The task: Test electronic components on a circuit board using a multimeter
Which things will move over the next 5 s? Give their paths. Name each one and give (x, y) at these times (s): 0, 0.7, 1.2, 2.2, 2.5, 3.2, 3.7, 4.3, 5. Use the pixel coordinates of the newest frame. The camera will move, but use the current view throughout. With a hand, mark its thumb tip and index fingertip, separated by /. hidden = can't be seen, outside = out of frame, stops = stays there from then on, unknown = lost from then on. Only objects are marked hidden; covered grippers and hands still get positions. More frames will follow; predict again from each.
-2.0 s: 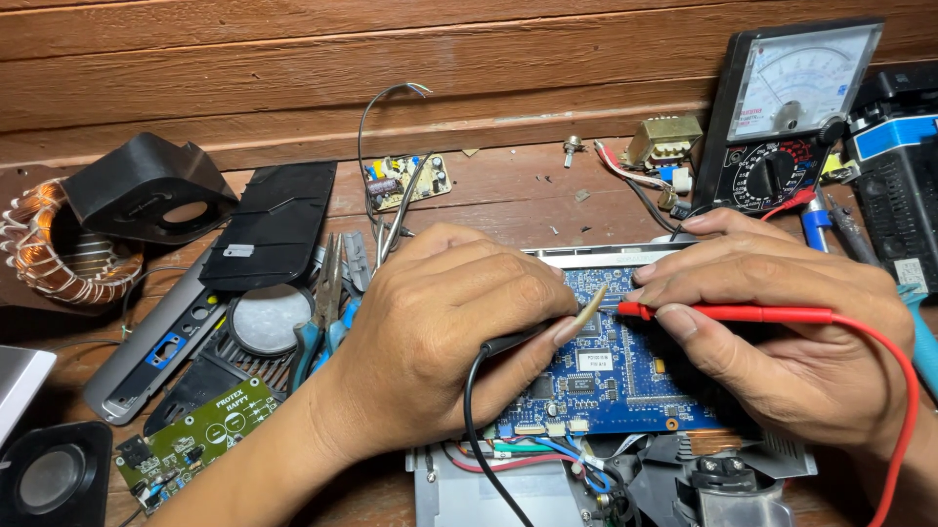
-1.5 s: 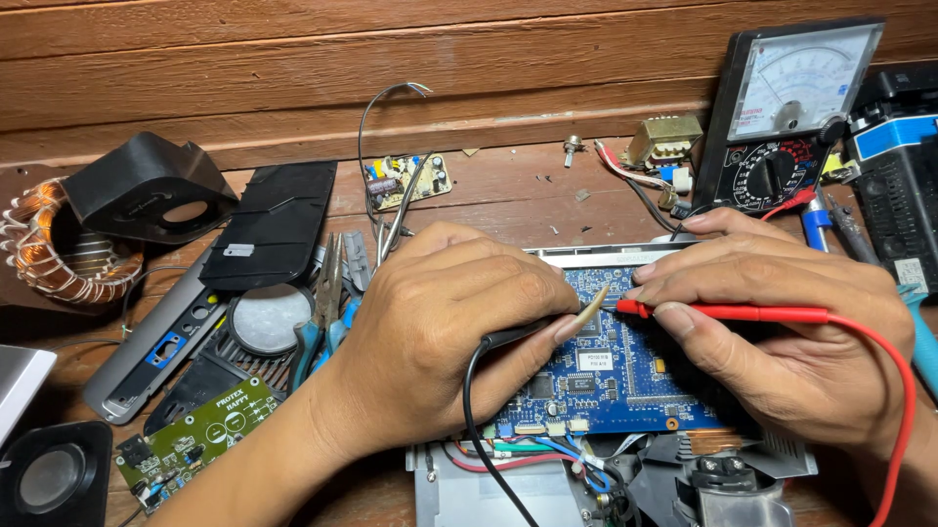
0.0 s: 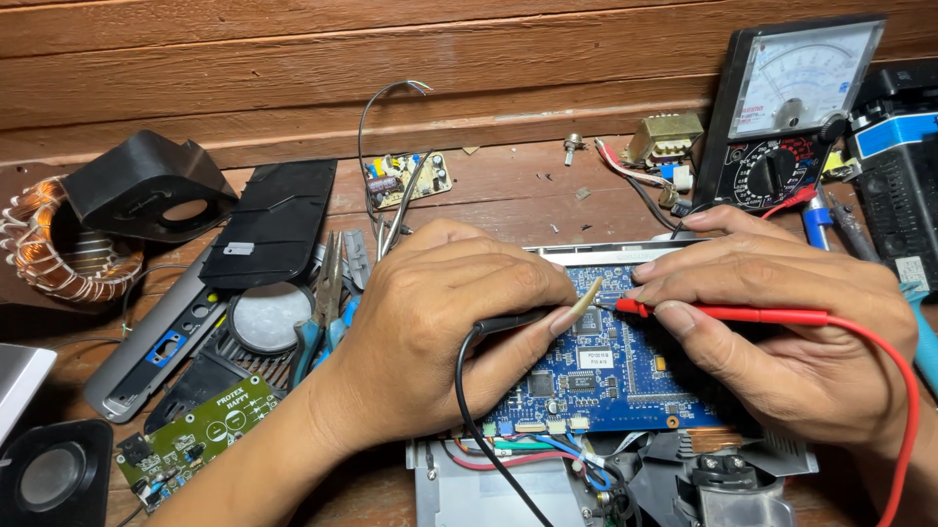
red multimeter probe: (721, 312) (722, 312) (721, 312) (721, 311) (761, 300) (824, 370) (806, 451) (794, 444) (794, 442)
black multimeter probe: (528, 318) (527, 318) (527, 318) (528, 317) (530, 317) (594, 369) (604, 361) (609, 364) (605, 357)
left hand: (573, 314)/(572, 309) (573, 314)/(571, 309) (571, 316)/(573, 307) (571, 315)/(574, 309) (572, 317)/(572, 308) (635, 382)/(638, 368) (654, 374)/(636, 365) (658, 377)/(641, 372) (656, 369)/(635, 365)
right hand: (666, 307)/(645, 304) (665, 306)/(647, 303) (665, 309)/(645, 306) (663, 307)/(644, 306) (705, 286)/(680, 296) (751, 357)/(738, 350) (735, 439)/(722, 404) (720, 434)/(708, 401) (722, 430)/(711, 400)

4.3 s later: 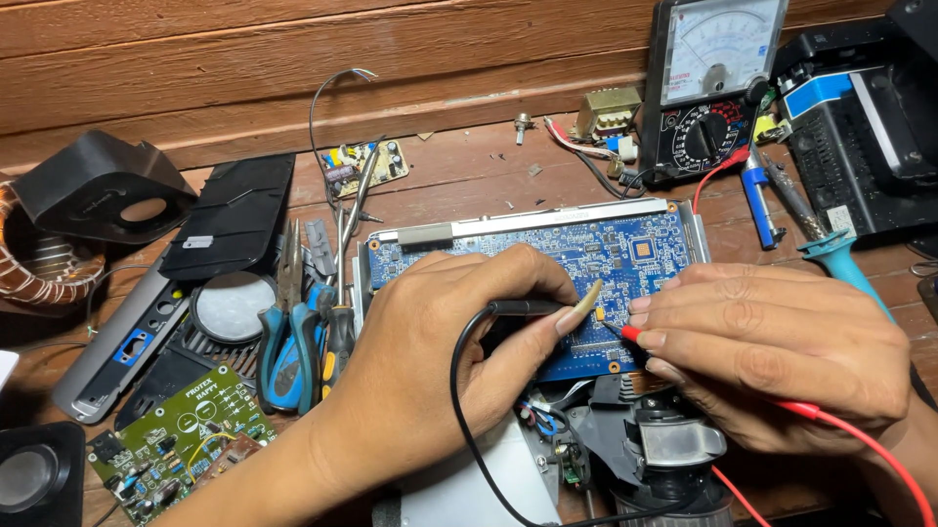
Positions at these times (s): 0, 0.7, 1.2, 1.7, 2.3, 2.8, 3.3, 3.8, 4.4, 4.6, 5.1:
red multimeter probe: (714, 370) (714, 369) (715, 368) (717, 368) (716, 366) (717, 362) (790, 284) (802, 325) (749, 358) (745, 354) (745, 350)
black multimeter probe: (536, 307) (534, 302) (538, 297) (539, 300) (538, 302) (539, 300) (535, 304) (560, 355) stops
left hand: (579, 313)/(568, 313) (577, 307)/(563, 308) (580, 305)/(564, 307) (582, 307)/(566, 308) (582, 308)/(566, 309) (582, 306)/(567, 308) (587, 309)/(583, 301) (607, 349)/(609, 347) (596, 355)/(588, 356) (594, 355)/(591, 356) (591, 355)/(578, 353)
right hand: (651, 370)/(639, 341) (654, 367)/(643, 340) (651, 368)/(640, 341) (648, 369)/(638, 341) (649, 365)/(638, 342) (652, 359)/(640, 337) (736, 273)/(701, 288) (733, 313)/(698, 322) (685, 363)/(665, 350) stops

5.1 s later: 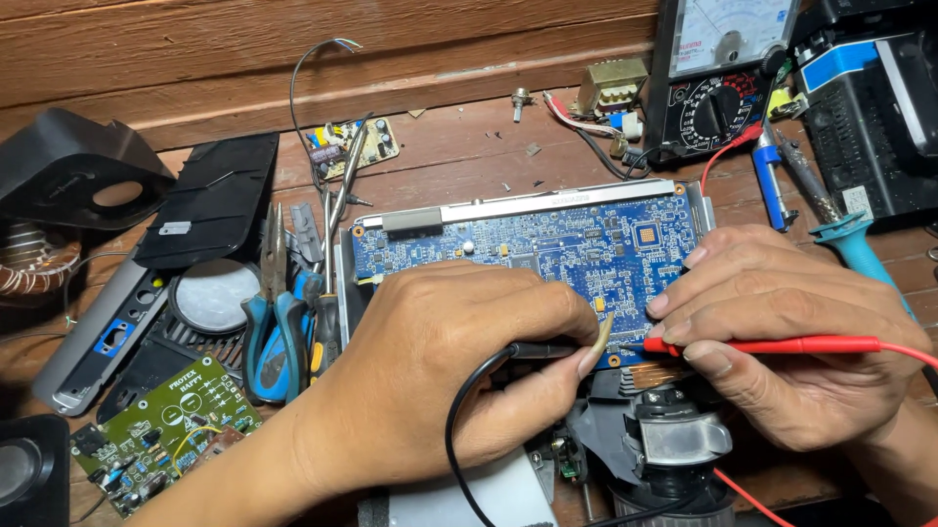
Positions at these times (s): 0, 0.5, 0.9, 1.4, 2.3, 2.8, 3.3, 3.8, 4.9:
red multimeter probe: (758, 346) (758, 345) (758, 345) (745, 387) (707, 370) (720, 372) (723, 369) (739, 365) (760, 361)
black multimeter probe: (557, 350) (558, 349) (555, 348) (482, 360) (482, 357) (489, 357) (484, 359) (444, 313) (452, 284)
left hand: (592, 355)/(577, 351) (593, 352)/(577, 354) (586, 349)/(579, 348) (531, 354)/(523, 345) (522, 353)/(524, 349) (529, 358)/(526, 353) (528, 355)/(522, 355) (487, 303)/(477, 317) (500, 279)/(495, 279)
right hand: (689, 352)/(674, 342) (688, 350)/(673, 340) (688, 351)/(674, 340) (678, 397)/(650, 355) (649, 370)/(623, 357) (650, 372)/(630, 360) (652, 368)/(634, 358) (664, 358)/(651, 343) (681, 341)/(667, 334)

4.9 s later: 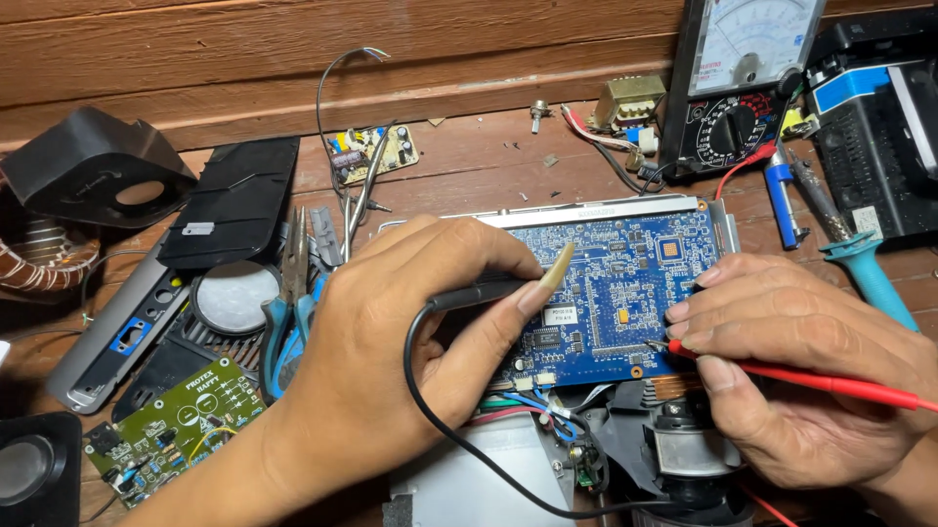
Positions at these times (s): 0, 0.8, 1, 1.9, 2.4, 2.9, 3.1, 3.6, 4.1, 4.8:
red multimeter probe: (784, 373) (779, 371) (777, 372) (722, 421) (719, 415) stops
black multimeter probe: (488, 291) (489, 261) stops
left hand: (537, 288)/(530, 287) (531, 256)/(515, 263) (527, 257)/(513, 263) stops
right hand: (705, 352)/(691, 345) (699, 349)/(687, 342) (699, 350)/(687, 346) (679, 440)/(634, 388) (677, 438)/(630, 384) (675, 439)/(628, 382) (675, 438)/(628, 381) (679, 435)/(635, 382) (669, 434)/(631, 380) (667, 431)/(628, 377)

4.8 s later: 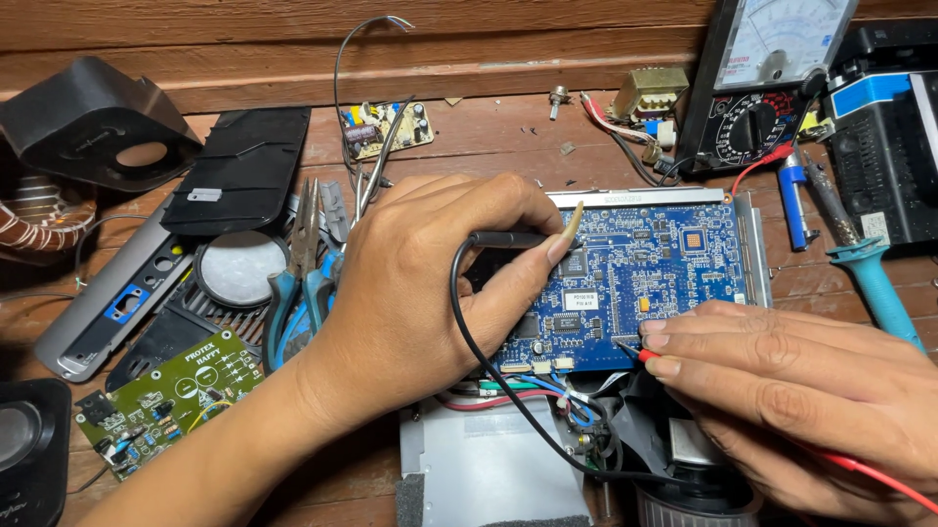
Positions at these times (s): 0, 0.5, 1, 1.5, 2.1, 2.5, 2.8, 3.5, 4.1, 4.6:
red multimeter probe: (743, 407) (743, 407) (741, 408) (745, 406) (739, 406) (743, 406) (744, 405) (744, 405) (747, 325) (742, 312)
right hand: (688, 425)/(654, 368) (690, 426)/(656, 368) (689, 426)/(654, 370) (684, 422)/(655, 369) (679, 422)/(649, 369) (677, 416)/(651, 367) (683, 416)/(655, 370) (680, 410)/(653, 369) (690, 341)/(669, 323) (679, 331)/(667, 325)

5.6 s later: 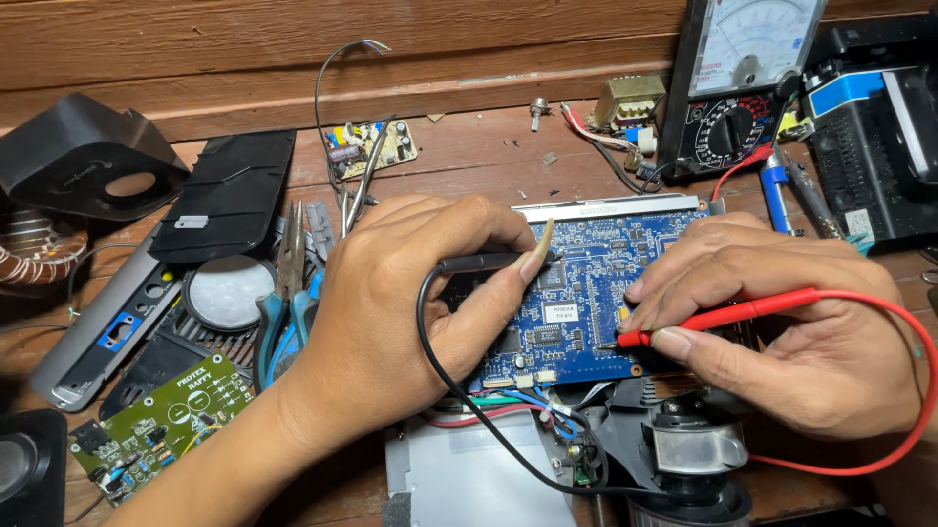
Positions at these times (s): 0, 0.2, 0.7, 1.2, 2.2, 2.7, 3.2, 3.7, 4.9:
red multimeter probe: (715, 318) (715, 318) (715, 319) (741, 318) (808, 358) (803, 358) stops
black multimeter probe: (494, 262) (492, 262) (492, 261) (490, 262) (494, 259) (494, 259) (494, 259) (493, 258) (516, 275)
left hand: (534, 259)/(519, 265) (536, 260)/(519, 266) (535, 260)/(523, 265) (535, 260)/(523, 265) (539, 258)/(528, 258) (538, 258)/(528, 257) (539, 258)/(528, 258) (538, 256)/(527, 256) (557, 278)/(575, 257)
right hand: (650, 336)/(654, 340) (652, 338)/(652, 339) (653, 340)/(649, 340) (683, 336)/(672, 333) (731, 349)/(721, 329) (724, 346)/(713, 327) stops

